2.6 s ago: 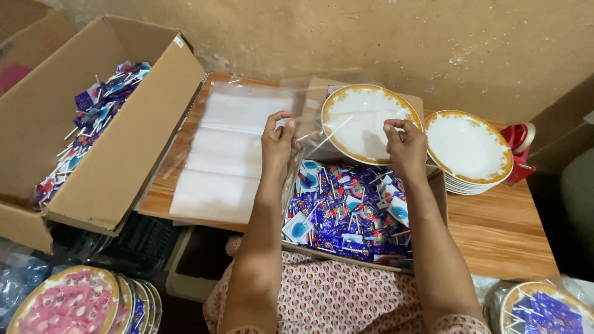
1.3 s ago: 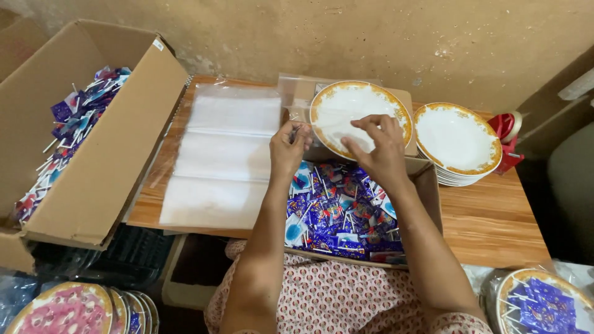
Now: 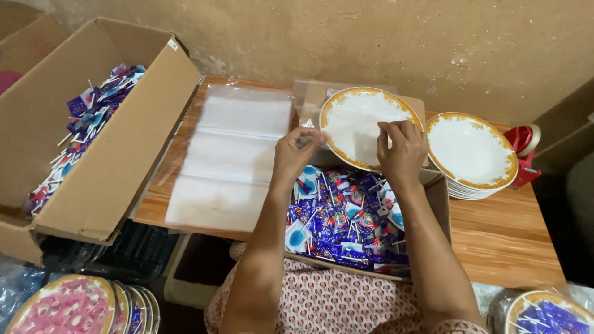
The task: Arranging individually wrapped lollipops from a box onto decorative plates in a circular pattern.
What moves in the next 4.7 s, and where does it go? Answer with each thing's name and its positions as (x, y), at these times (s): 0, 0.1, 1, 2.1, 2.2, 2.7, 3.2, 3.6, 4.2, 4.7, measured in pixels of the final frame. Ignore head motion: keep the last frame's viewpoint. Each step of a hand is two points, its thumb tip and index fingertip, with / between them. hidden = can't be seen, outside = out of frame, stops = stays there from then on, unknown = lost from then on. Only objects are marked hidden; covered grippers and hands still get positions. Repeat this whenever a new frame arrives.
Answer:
clear plastic bag: (343, 121) (344, 120) (347, 121) (348, 120) (348, 120) (351, 117) (356, 117) stops
left hand: (326, 137)/(321, 134) (339, 149)/(319, 133) (329, 148)/(317, 128) (297, 134)/(307, 129) (301, 132)/(306, 128) (302, 129)/(305, 123) (312, 127)/(313, 126) (308, 129)/(312, 130) (311, 121)/(313, 122) (308, 125)/(316, 120)
right hand: (386, 130)/(380, 128) (386, 129)/(380, 127) (381, 135)/(379, 132) (400, 140)/(392, 141) (398, 139)/(391, 142) (406, 131)/(390, 134) (403, 128)/(404, 124) (415, 136)/(405, 114) (412, 130)/(400, 124) (419, 128)/(406, 117)

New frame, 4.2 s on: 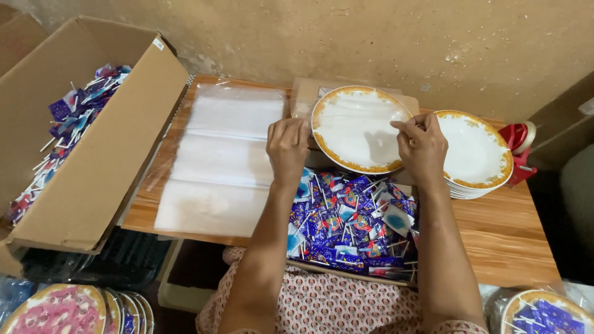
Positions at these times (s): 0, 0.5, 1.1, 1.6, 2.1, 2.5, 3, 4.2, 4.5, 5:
white plate with gold rim: (363, 129) (363, 129) (363, 129) (363, 129) (363, 129) (363, 129) (363, 129) (368, 130) (404, 151) (411, 206)
clear plastic bag: (349, 119) (349, 118) (350, 117) (350, 118) (350, 117) (351, 116) (351, 118) (350, 118) (337, 123) (345, 128)
left hand: (302, 123)/(305, 124) (300, 127)/(308, 122) (306, 135)/(309, 111) (309, 128)/(312, 117) (309, 133)/(321, 113) (306, 128)/(316, 111) (311, 132)/(312, 109) (314, 132)/(304, 107) (304, 128)/(291, 105) (318, 136)/(306, 109)
right hand: (407, 130)/(394, 125) (414, 129)/(400, 117) (410, 134)/(399, 123) (397, 144)/(398, 116) (380, 132)/(381, 128) (414, 136)/(401, 112) (398, 147)/(402, 117) (413, 144)/(418, 140) (451, 148)/(456, 125) (437, 164)/(424, 144)

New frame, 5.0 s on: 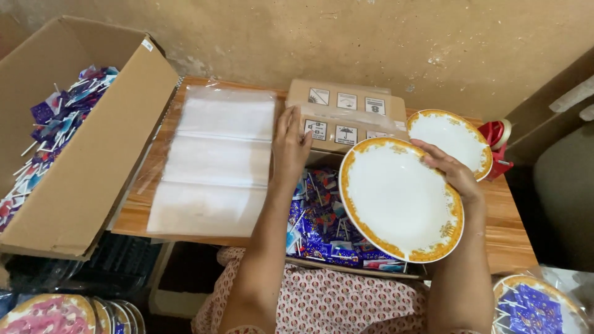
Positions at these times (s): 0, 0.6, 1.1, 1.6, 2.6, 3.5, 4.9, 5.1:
white plate with gold rim: (402, 199) (372, 210) (358, 221) (362, 196) (366, 160) (356, 140) (358, 161) (359, 166)
clear plastic bag: (338, 126) (340, 130) (341, 133) (343, 127) (328, 113) (305, 103) (310, 108) (312, 109)
left hand: (311, 135)/(299, 108) (322, 139)/(316, 116) (326, 142)/(321, 116) (328, 146)/(320, 115) (320, 142)/(323, 124) (302, 132)/(298, 119) (301, 125)/(303, 118) (298, 124)/(301, 118)
right hand: (425, 159)/(412, 140) (389, 164)/(373, 148) (369, 170)/(354, 148) (387, 156)/(386, 128) (411, 146)/(406, 128) (407, 142)/(407, 135) (401, 141)/(403, 123) (400, 144)/(400, 123)

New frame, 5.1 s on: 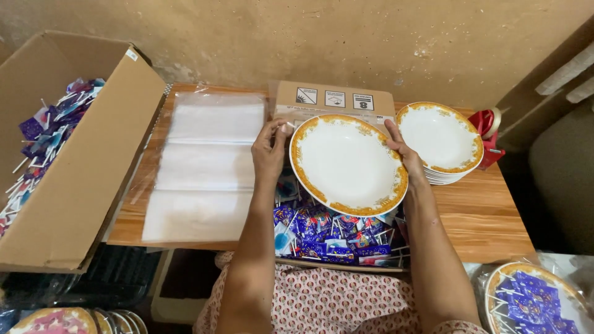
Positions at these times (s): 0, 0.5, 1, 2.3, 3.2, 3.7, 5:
white plate with gold rim: (349, 165) (348, 159) (347, 141) (349, 133) (345, 132) stops
clear plastic bag: (297, 111) (296, 109) (296, 105) (300, 104) (301, 100) stops
left hand: (284, 126)/(287, 121) (290, 129)/(294, 125) (288, 132)/(290, 127) (308, 140)/(292, 113) (301, 141)/(300, 119) (299, 143)/(297, 114) (303, 140)/(290, 118)
right hand: (388, 140)/(388, 120) (392, 140)/(385, 125) (401, 140)/(402, 122) (389, 143)/(395, 129) (388, 146)/(393, 128) (387, 145)/(398, 123) (395, 137)/(398, 138)

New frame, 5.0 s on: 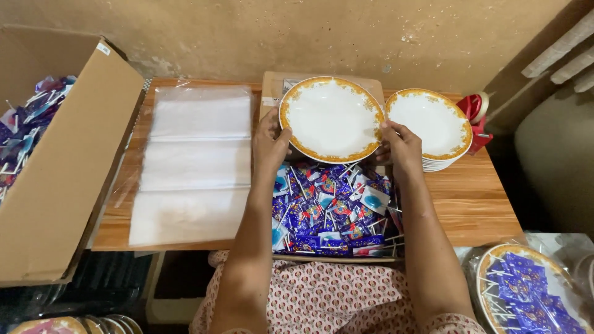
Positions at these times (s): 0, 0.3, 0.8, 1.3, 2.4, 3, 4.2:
white plate with gold rim: (331, 120) (332, 114) (331, 106) stops
clear plastic bag: (286, 87) (285, 85) (285, 75) stops
purple wrapped lollipop: hidden hidden hidden hidden (301, 172) (314, 124) (314, 102)
purple wrapped lollipop: hidden hidden hidden hidden (339, 171) (350, 123) (346, 101)
left hand: (290, 131)/(277, 109) (290, 134)/(277, 107) (286, 137)/(282, 120) (295, 176)/(297, 179) (289, 183)/(291, 182) (306, 131)/(301, 131) (304, 109)/(306, 109)
right hand: (383, 124)/(387, 125) (376, 132)/(383, 122) (385, 129)/(390, 121) (354, 171)/(347, 166) (358, 175)/(356, 167) (362, 135)/(364, 134) (360, 115)/(359, 114)

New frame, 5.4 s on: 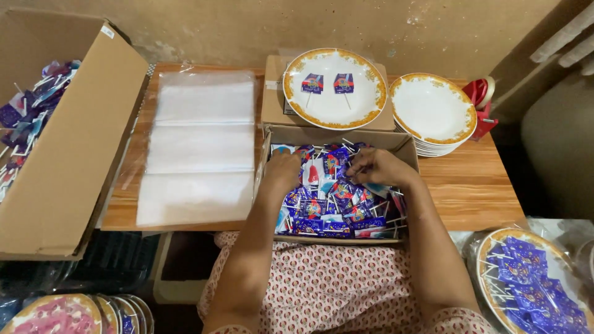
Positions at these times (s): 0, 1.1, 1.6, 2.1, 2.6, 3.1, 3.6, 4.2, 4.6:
purple wrapped lollipop with blue candy: hidden (308, 156) (312, 146) (318, 152) (307, 115) (311, 112) (323, 96) (322, 85) (322, 85)
purple wrapped lollipop: (342, 172) (345, 149) (349, 144) (348, 147) (350, 112) (344, 87) stops
left hand: (295, 180)/(296, 162) (303, 167)/(305, 158) (298, 156)/(302, 146) (299, 163)/(299, 162) (298, 138)/(295, 138) (303, 133)/(302, 136) (314, 108)/(313, 106) (299, 108)/(295, 111) (296, 170)/(300, 162)
right hand: (353, 183)/(350, 176) (363, 156)/(364, 150) (366, 153)/(366, 147) (366, 156)/(366, 149) (366, 126)/(369, 120) (355, 102)/(356, 100) (363, 96)/(363, 96) (372, 104)/(374, 104) (350, 153)/(349, 148)

